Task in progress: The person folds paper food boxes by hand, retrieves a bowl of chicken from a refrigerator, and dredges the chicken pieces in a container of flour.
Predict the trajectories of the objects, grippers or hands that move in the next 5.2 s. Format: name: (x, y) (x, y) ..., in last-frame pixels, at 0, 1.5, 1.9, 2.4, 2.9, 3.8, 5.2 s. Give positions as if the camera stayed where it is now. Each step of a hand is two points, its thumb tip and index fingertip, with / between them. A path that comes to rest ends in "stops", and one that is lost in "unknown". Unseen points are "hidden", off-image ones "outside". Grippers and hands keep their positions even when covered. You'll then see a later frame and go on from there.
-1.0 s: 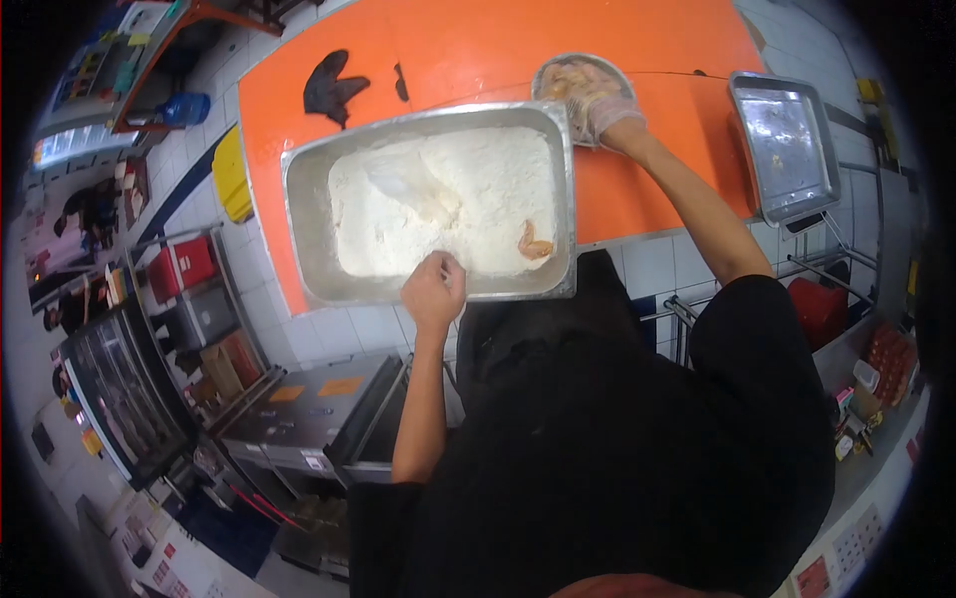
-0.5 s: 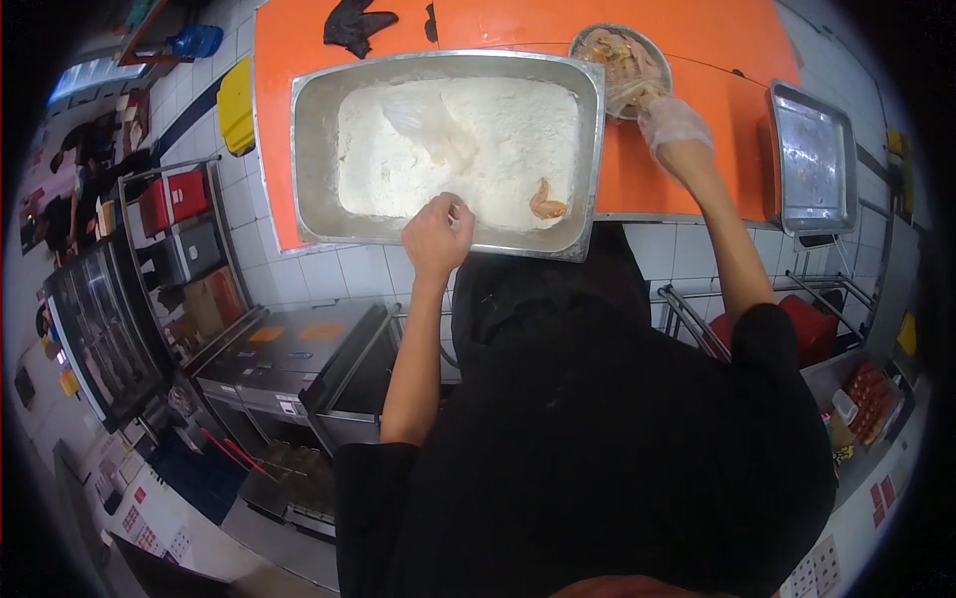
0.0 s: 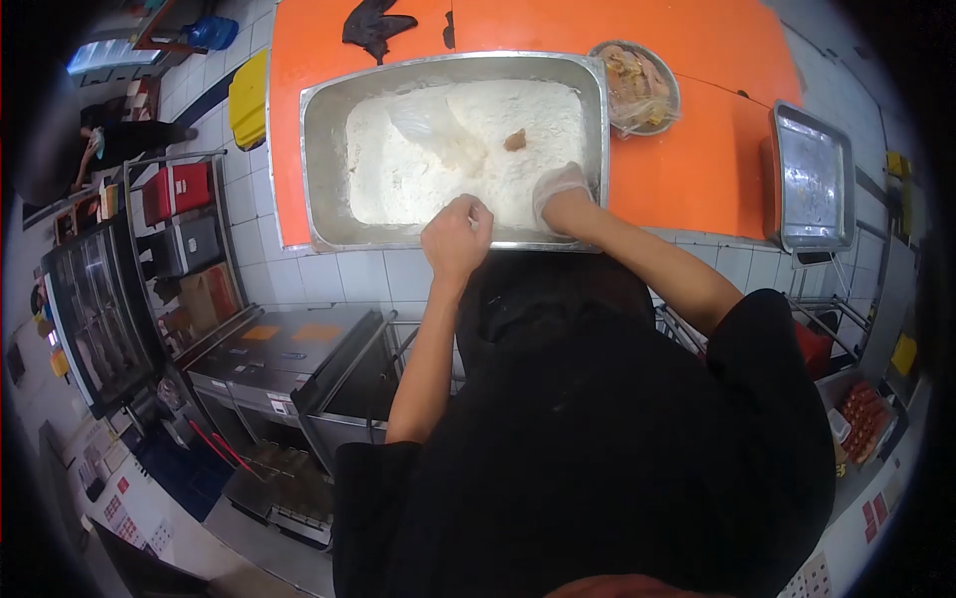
large steel pan of flour: (457, 152) (511, 182) (592, 185) (621, 175) stops
left hand: (480, 208)/(478, 207) (362, 208)/(350, 197) (460, 197)/(451, 179) (495, 207)/(482, 189) (498, 201)/(487, 188) (505, 202)/(494, 183) (563, 190)/(531, 164)
right hand: (549, 204)/(549, 202) (583, 210)/(584, 197) (653, 183)/(654, 168) (653, 181)/(665, 155) (672, 185)/(668, 160) (674, 214)/(672, 200) (692, 200)/(690, 193)

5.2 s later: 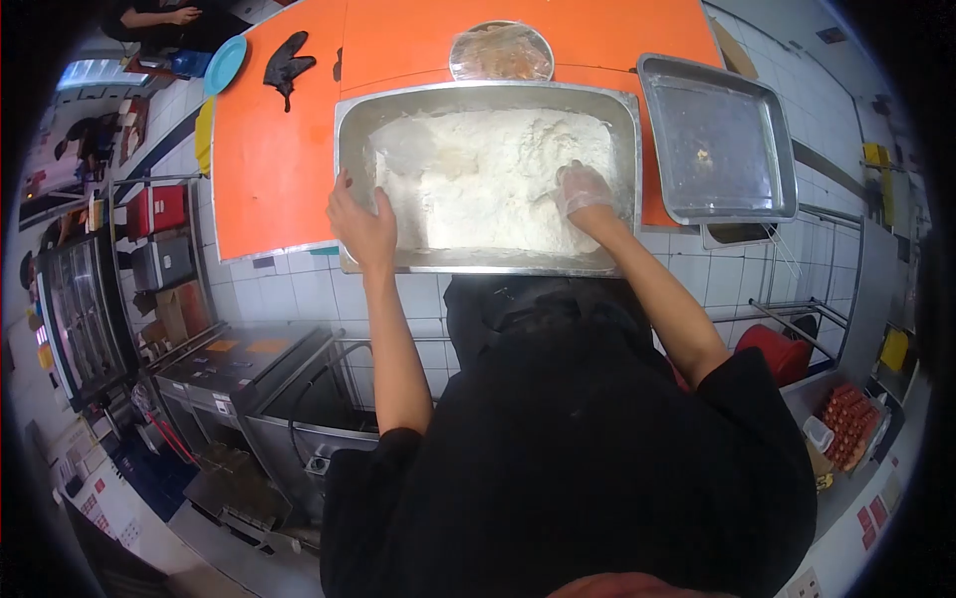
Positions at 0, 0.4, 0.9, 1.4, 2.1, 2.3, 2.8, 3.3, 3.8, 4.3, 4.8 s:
shallow metal tray: (717, 142) (717, 142) (717, 142) (717, 142) (730, 148) (738, 152) (757, 82) (757, 102) (734, 91) (769, 139) (766, 190)
raw chicken wing: hidden hidden hidden hidden hidden hidden hidden (710, 150) (747, 156) (586, 215) (568, 210)
left hand: (381, 190)/(347, 171) (395, 210)/(369, 193) (358, 217)/(328, 212) (384, 233)/(350, 212) (682, 161)/(667, 155) (684, 157)/(674, 152) (708, 102)/(694, 97) (701, 131)/(687, 130) (668, 127)/(653, 126) (720, 140)/(701, 139) (726, 207)/(708, 194)
right hand: (565, 187)/(564, 181) (578, 172)/(583, 163) (576, 189)/(577, 176) (561, 192)/(558, 192) (594, 217)/(593, 205) (594, 214)/(592, 206) (725, 205)/(714, 191) (707, 150)/(707, 150) (753, 160)/(740, 149) (598, 228)/(594, 217) (594, 232)/(595, 215)

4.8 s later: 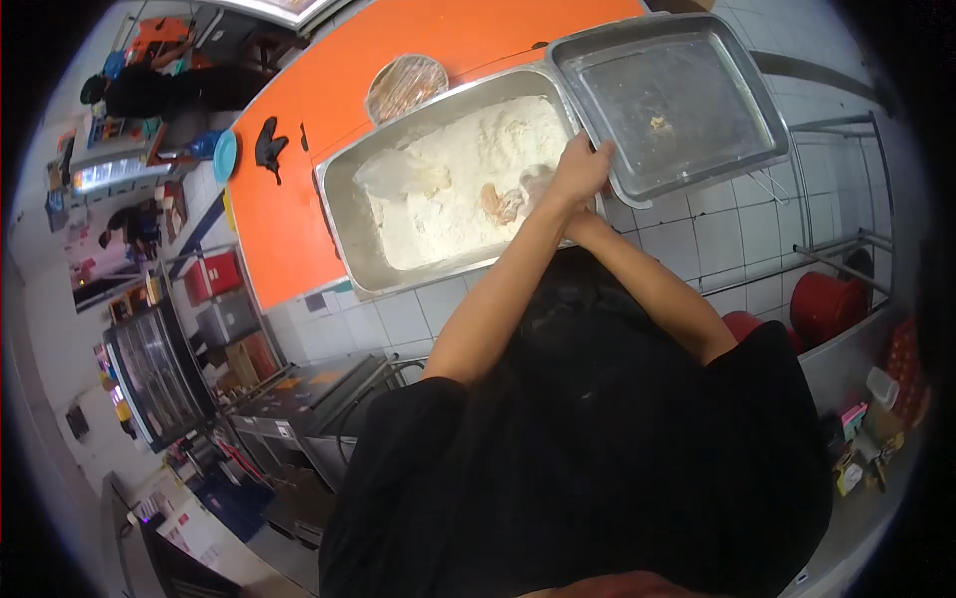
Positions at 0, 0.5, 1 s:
shallow metal tray: (668, 105) (639, 107) (639, 107)
left hand: (619, 143)/(610, 138) (532, 389)/(557, 358) (351, 245)/(346, 237)
right hand: (525, 217)/(527, 200) (502, 209)/(506, 186) (501, 204)/(493, 186)

